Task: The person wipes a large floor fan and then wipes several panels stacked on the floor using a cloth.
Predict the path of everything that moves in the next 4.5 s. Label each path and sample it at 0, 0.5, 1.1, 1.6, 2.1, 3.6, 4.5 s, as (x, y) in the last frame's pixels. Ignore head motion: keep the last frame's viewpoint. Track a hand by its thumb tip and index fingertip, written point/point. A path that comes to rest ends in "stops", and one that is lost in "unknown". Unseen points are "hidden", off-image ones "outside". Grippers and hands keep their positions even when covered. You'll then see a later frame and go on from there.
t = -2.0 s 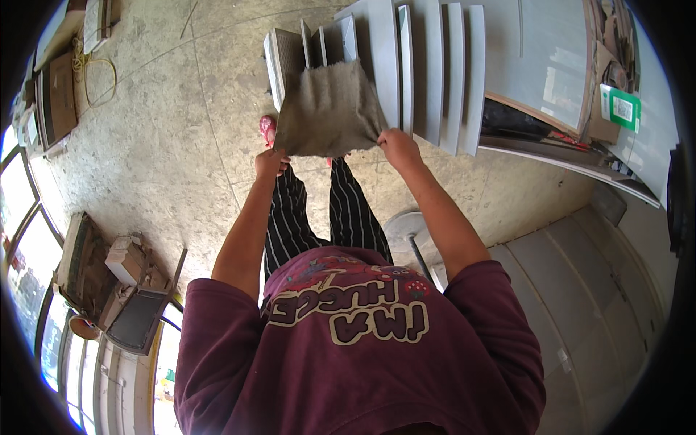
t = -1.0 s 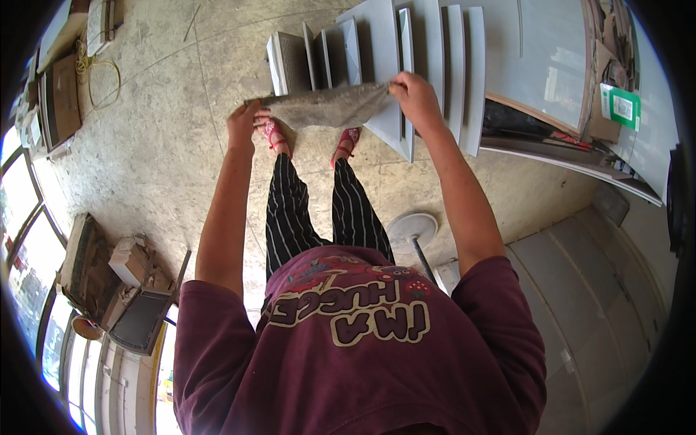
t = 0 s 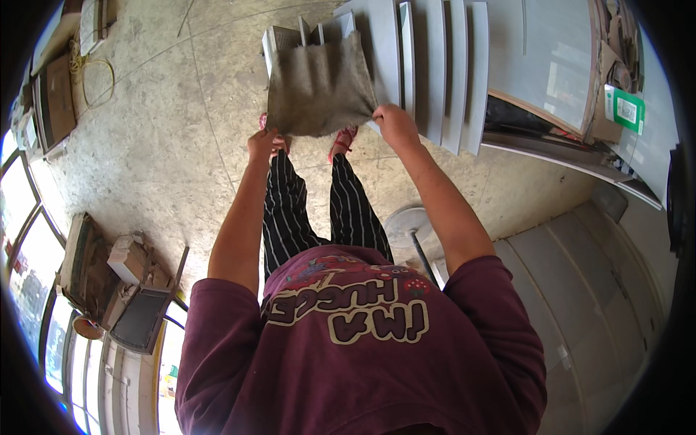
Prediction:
grey-brown cleaning cloth: (319, 89) (322, 147) (325, 109) (311, 24) (322, 74) (322, 73) (325, 87)
left hand: (275, 128)/(277, 134) (279, 175)/(281, 183) (255, 116)/(259, 118) (238, 60)/(245, 61) (275, 124)/(278, 129) (239, 65)/(244, 67) (280, 132)/(281, 138)
right hand: (379, 118)/(378, 116) (383, 171)/(383, 167) (395, 96)/(396, 92) (403, 39)/(403, 34) (378, 113)/(378, 109) (404, 47)/(405, 42) (384, 121)/(383, 120)

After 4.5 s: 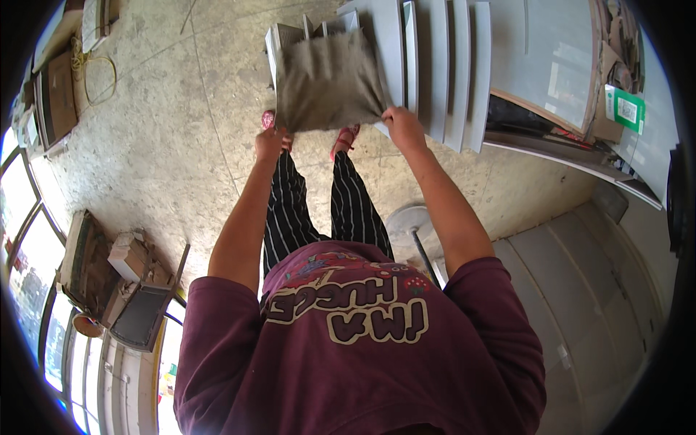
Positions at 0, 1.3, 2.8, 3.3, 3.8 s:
grey-brown cleaning cloth: (328, 84) (323, 47) (326, 155) (334, 178) (344, 180)
left hand: (283, 128)/(284, 135) (244, 59)/(250, 62) (269, 165)/(273, 170) (276, 180)/(280, 180) (290, 194)/(294, 197)
right hand: (387, 118)/(386, 117) (408, 50)/(409, 47) (400, 168)/(401, 164) (410, 190)/(410, 184) unknown

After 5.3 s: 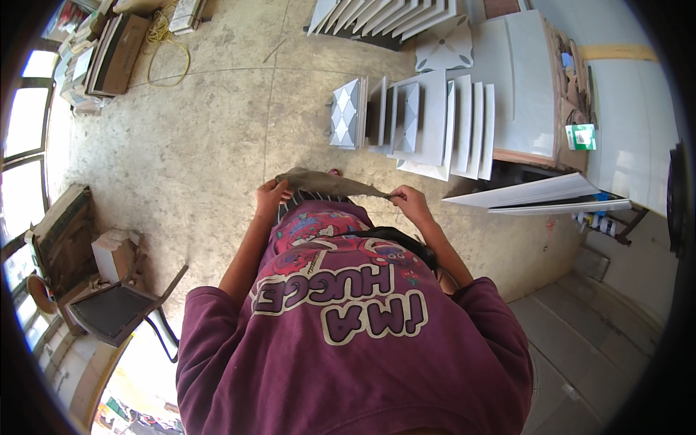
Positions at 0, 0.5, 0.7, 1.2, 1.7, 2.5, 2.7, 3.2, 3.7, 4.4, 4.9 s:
grey-brown cleaning cloth: (329, 185) (337, 173) (341, 169) (315, 146) (278, 119) (298, 100) (301, 98) (303, 72) (301, 37) (311, 35) (315, 23)
left hand: (285, 181)/(288, 185) (290, 169)/(293, 174) (293, 161)/(296, 166) (273, 129)/(273, 136) (238, 106)/(240, 113) (259, 81)/(259, 89) (264, 78)/(262, 86) (268, 45)/(268, 52) (267, 20)/(265, 27) (280, 16)/(277, 23) (287, 0)/(286, 6)
right hand: (393, 199)/(393, 196) (398, 191)/(398, 188) (399, 192)/(400, 189) (376, 179)/(377, 178) (339, 156)/(342, 154) (353, 146)/(355, 144) (356, 144)/(357, 145) (351, 114)/(352, 116) (345, 78)/(346, 81) (355, 81)/(356, 83) (363, 58)/(364, 60)

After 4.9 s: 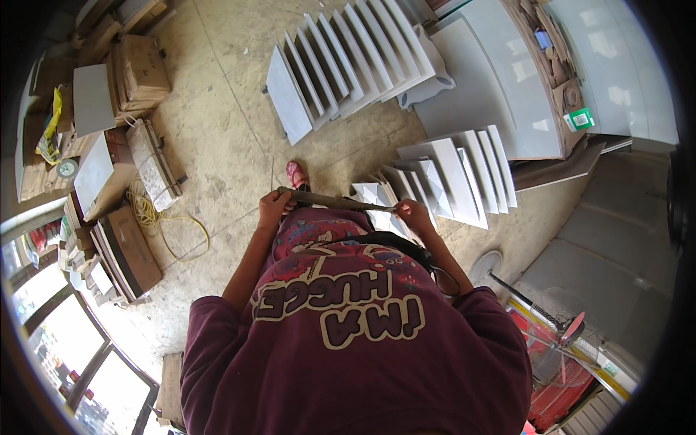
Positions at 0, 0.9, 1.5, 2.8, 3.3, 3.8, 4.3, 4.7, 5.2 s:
grey-brown cleaning cloth: (334, 202) (319, 124) (336, 83) (325, 80) (349, 115) (328, 71) (296, 14) (316, 62) (338, 112)
left hand: (287, 192)/(291, 196) (259, 123)/(264, 126) (276, 96)/(281, 100) (302, 127)/(306, 133) (290, 150)/(295, 155) (266, 77)/(271, 81) (255, 48)/(258, 51) (287, 103)/(291, 108) (307, 154)/(309, 161)
right hand: (396, 211)/(397, 210) (380, 121)/(381, 117) (396, 73)/(395, 70) (374, 83)/(372, 83) (393, 106)/(392, 105) (357, 38)/(357, 37) (348, 7)/(345, 5) (364, 62)/(362, 62) (394, 115)/(392, 114)

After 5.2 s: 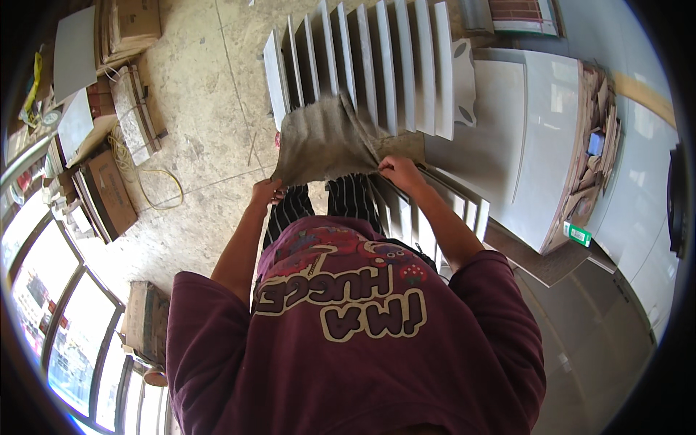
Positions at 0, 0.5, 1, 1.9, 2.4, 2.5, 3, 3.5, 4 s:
grey-brown cleaning cloth: (324, 142) (324, 168) (320, 103) (313, 86) (332, 156) (338, 163) (392, 170) (436, 30) (409, 40)
left hand: (280, 179)/(281, 185) (266, 170)/(270, 172) (248, 87)/(250, 88) (274, 129)/(276, 134) (280, 183)/(281, 188) (282, 187)/(283, 192) (325, 167)/(325, 171) (341, 7)/(343, 8) (341, 69)/(338, 74)
right hand: (383, 172)/(383, 168) (385, 168)/(385, 162) (372, 83)/(373, 80) (364, 110)/(362, 108) (391, 181)/(391, 176) (396, 186)/(396, 181) (468, 175)/(465, 170) (521, 44)/(519, 37) (472, 81)/(470, 76)

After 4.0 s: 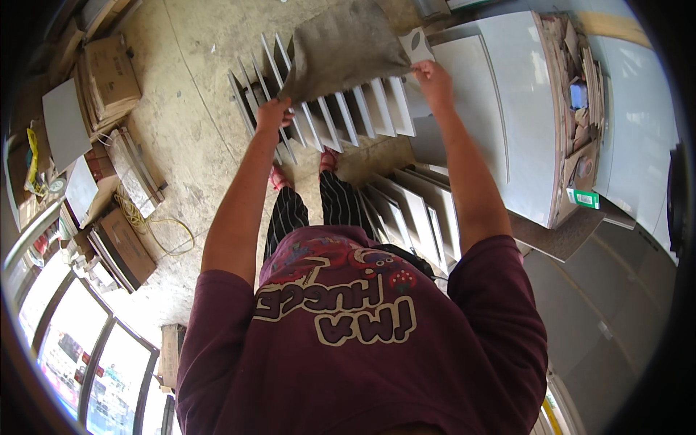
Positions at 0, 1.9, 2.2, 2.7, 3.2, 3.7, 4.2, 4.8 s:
grey-brown cleaning cloth: (343, 50) (345, 12) (348, 54) (373, 143) (397, 178) (363, 84) (335, 23) (359, 86)
left hand: (288, 98)/(289, 102) (264, 47)/(270, 48) (297, 100)/(298, 106) (329, 191)/(326, 196) (332, 185)/(333, 189) (282, 76)/(287, 80) (282, 65)/(285, 71) (311, 124)/(313, 129)
right hand: (417, 70)/(414, 66) (440, 15)/(439, 7) (422, 76)/(419, 72) (441, 175)/(439, 172) (472, 158)/(469, 152) (437, 41)/(433, 36) (424, 30)/(422, 25) (439, 100)/(438, 97)

